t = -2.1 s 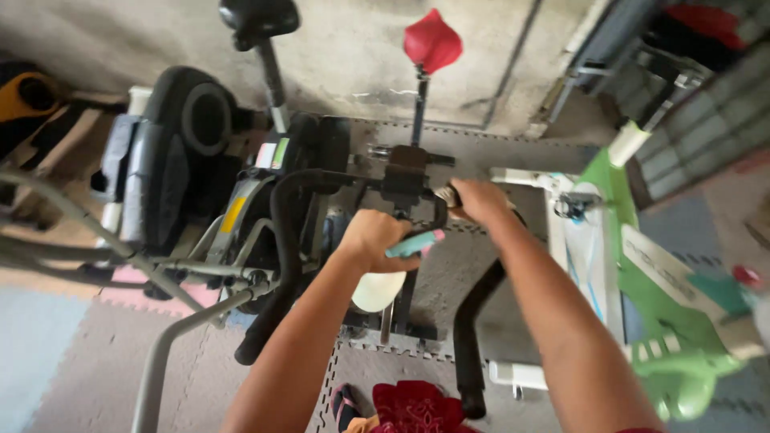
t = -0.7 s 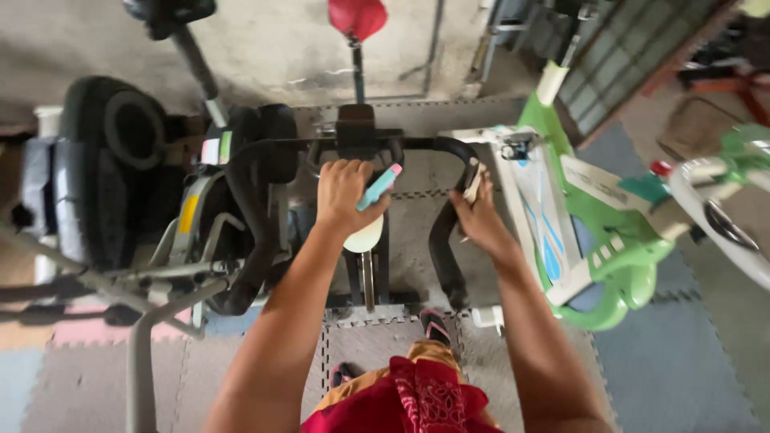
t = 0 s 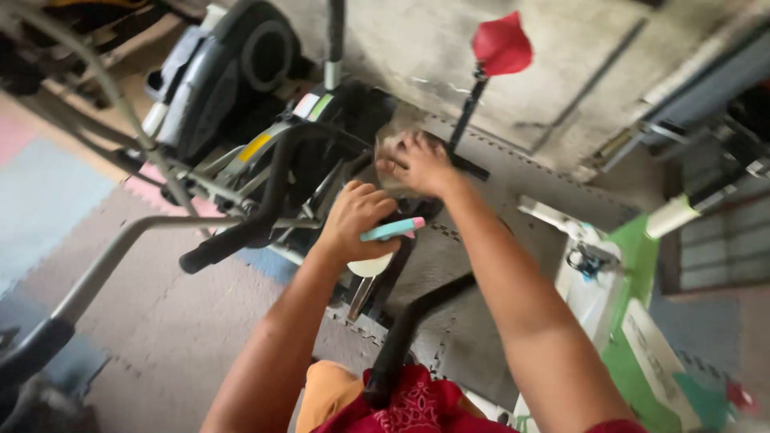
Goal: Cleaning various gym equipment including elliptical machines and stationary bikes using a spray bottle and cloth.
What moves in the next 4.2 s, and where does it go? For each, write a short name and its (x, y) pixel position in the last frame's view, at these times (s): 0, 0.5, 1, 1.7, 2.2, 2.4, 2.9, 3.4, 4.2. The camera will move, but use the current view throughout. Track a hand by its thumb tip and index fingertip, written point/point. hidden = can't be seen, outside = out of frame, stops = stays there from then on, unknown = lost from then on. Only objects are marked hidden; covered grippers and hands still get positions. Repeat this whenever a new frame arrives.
white spray bottle with teal and pink nozzle: (378, 249) (387, 238) (392, 230) (401, 236) (396, 230) (390, 230) (384, 237) (389, 239) (372, 263)
beige and dark gray cleaning cloth: (397, 142) (402, 145) (434, 151) (425, 136) (444, 155) (458, 171) (393, 164) (418, 154) (430, 206)
left hand: (395, 246)/(389, 219) (403, 237)/(400, 212) (403, 235)/(396, 209) (411, 242)/(402, 215) (408, 235)/(398, 212) (402, 234)/(393, 211) (397, 240)/(388, 217) (402, 245)/(397, 216) (390, 252)/(393, 217)
right hand: (383, 174)/(397, 133) (402, 139)/(408, 135) (435, 148)/(428, 133) (418, 131)/(426, 138) (436, 133)/(452, 160) (451, 142)/(459, 170) (397, 185)/(398, 134) (412, 141)/(426, 137) (433, 204)/(429, 204)

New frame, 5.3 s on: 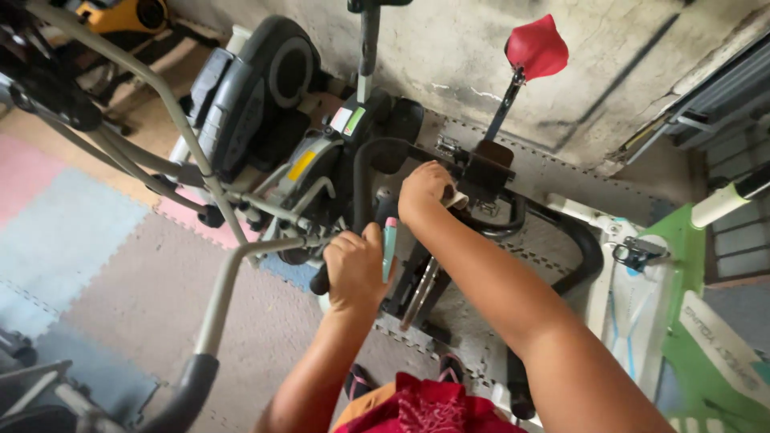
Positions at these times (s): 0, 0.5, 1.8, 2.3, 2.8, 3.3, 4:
white spray bottle with teal and pink nozzle: (385, 259) (383, 257) (398, 300) (402, 302) (458, 316) (491, 299) (479, 288)
beige and dark gray cleaning cloth: (452, 196) (426, 177) (496, 258) (525, 256) (527, 149) (435, 170) (473, 122)
left hand: (392, 256)/(364, 245) (392, 255)/(362, 245) (406, 283)/(370, 273) (412, 286)/(375, 281) (453, 292)/(432, 290) (480, 279)/(454, 263) (476, 277)/(445, 262)
right hand: (410, 173)/(434, 158) (426, 175)/(431, 176) (500, 268)/(508, 236) (520, 269)/(535, 222) (531, 144)/(528, 111) (445, 186)/(441, 164) (466, 132)/(460, 123)

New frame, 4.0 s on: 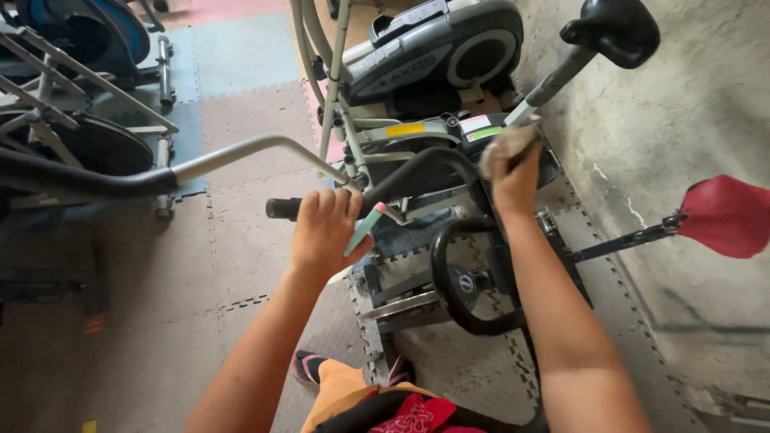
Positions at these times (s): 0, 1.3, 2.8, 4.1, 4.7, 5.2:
white spray bottle with teal and pink nozzle: (356, 243) (369, 237) (331, 272) (234, 309) (287, 360) (301, 376)
beige and dark gray cleaning cloth: (509, 148) (464, 168) (455, 177) (253, 281) (315, 323) (323, 341)
left hand: (365, 236)/(350, 196) (377, 232)/(360, 191) (349, 244)/(354, 211) (267, 305)/(284, 253) (295, 367)/(310, 310) (317, 366)/(320, 321)
right hand: (491, 146)/(502, 143) (470, 190)/(487, 160) (455, 193)/(456, 162) (247, 316)/(252, 270) (296, 334)/(310, 320) (301, 370)/(325, 343)

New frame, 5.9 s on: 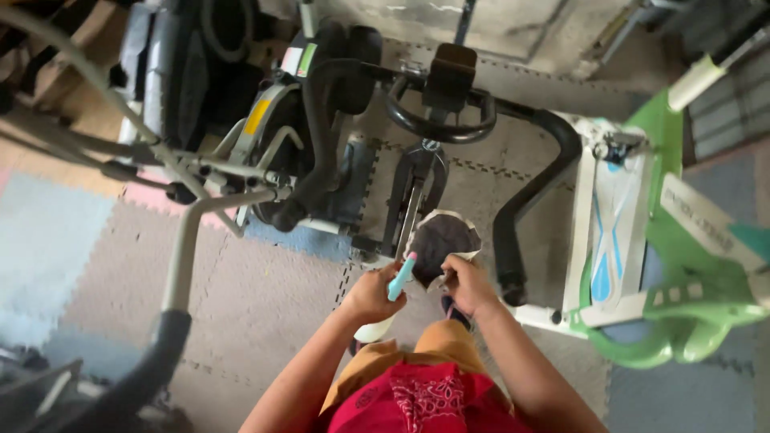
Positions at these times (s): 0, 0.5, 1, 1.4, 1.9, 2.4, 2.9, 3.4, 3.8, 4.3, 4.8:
white spray bottle with teal and pink nozzle: (384, 309) (394, 250) (407, 233) (392, 265) (390, 276) (399, 262) (413, 237) (396, 263) (391, 276) (394, 287) (399, 269)
beige and dark gray cleaning cloth: (443, 243) (449, 247) (446, 160) (442, 159) (429, 180) (423, 218) (448, 181) (407, 252) (410, 254) (412, 251) (435, 207)
left hand: (403, 296)/(404, 264) (413, 237)/(407, 216) (419, 229)/(413, 206) (406, 257)/(398, 235) (402, 268)/(399, 248) (407, 261)/(405, 241) (420, 242)/(410, 228) (402, 270)/(397, 256) (402, 281)/(394, 267) (408, 284)/(398, 269) (408, 264)/(402, 246)
right hand: (448, 275)/(444, 265) (449, 261)/(448, 260) (429, 169)/(465, 149) (427, 154)/(433, 149) (438, 174)/(426, 168) (437, 208)/(445, 203) (433, 187)/(456, 166) (424, 253)/(418, 255) (428, 258)/(417, 259) (424, 257)/(415, 258) (435, 208)/(434, 206)

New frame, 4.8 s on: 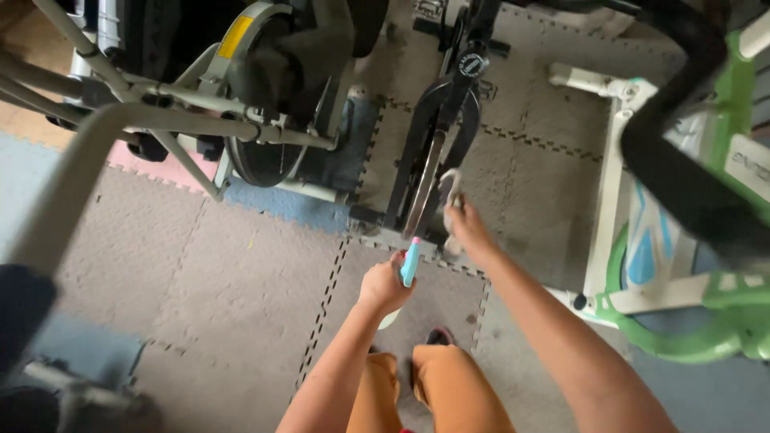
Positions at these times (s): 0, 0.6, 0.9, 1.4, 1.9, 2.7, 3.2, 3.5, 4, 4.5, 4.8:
white spray bottle with teal and pink nozzle: (399, 286) (409, 258) (413, 247) (411, 243) (406, 246) (390, 288) (389, 279) (389, 278) (396, 275) (398, 270) (398, 268)
beige and dark gray cleaning cloth: (450, 204) (465, 113) (446, 95) (410, 107) (424, 64) (426, 176) (415, 204) (509, 146) (453, 183) (456, 184) (448, 188)
left hand: (412, 280)/(405, 255) (421, 259)/(423, 230) (423, 246)/(421, 226) (435, 239)/(417, 226) (428, 241)/(415, 225) (395, 289)/(402, 266) (397, 279)/(405, 261) (397, 277)/(404, 260) (402, 276)/(409, 257) (404, 270)/(409, 251) (403, 269)/(409, 252)
right hand: (449, 207)/(448, 204) (445, 143)/(441, 109) (433, 132)/(419, 108) (394, 132)/(396, 132) (414, 93)/(404, 72) (419, 204)/(409, 182) (413, 228)/(411, 210) (492, 163)/(524, 148) (435, 181)/(468, 171) (460, 170)/(470, 157) (439, 185)/(457, 171)

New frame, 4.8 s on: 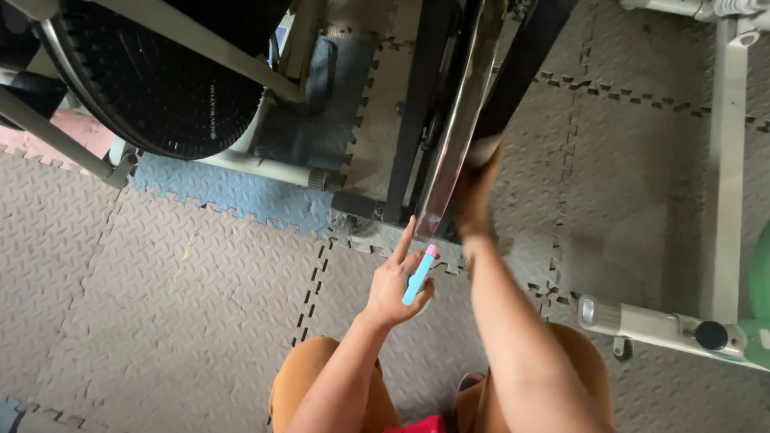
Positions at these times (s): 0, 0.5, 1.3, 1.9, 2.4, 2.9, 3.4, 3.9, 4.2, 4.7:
white spray bottle with teal and pink nozzle: (416, 283) (411, 282) (354, 259) (351, 260) (352, 263) (352, 267) (394, 296) (491, 328) (542, 319) (515, 321)
beige and dark gray cleaning cloth: (480, 156) (519, 121) (428, 223) (424, 92) (399, 196) (362, 227) (461, 228) (512, 288) (578, 294) (560, 306)
left hand: (425, 284)/(434, 257) (419, 284)/(427, 259) (362, 259)/(345, 235) (362, 263)/(339, 235) (360, 263)/(341, 233) (361, 262)/(342, 234) (409, 291)/(398, 254) (499, 335)/(504, 284) (548, 330)/(557, 283) (538, 331)/(531, 313)
right hand: (468, 153)/(493, 131) (521, 117)/(534, 93) (393, 257)/(404, 239) (400, 116)/(395, 80) (389, 216)/(381, 193) (376, 233)/(356, 201) (452, 270)/(434, 240) (546, 286)/(533, 270) (599, 319)/(583, 291) (558, 326)/(556, 306)

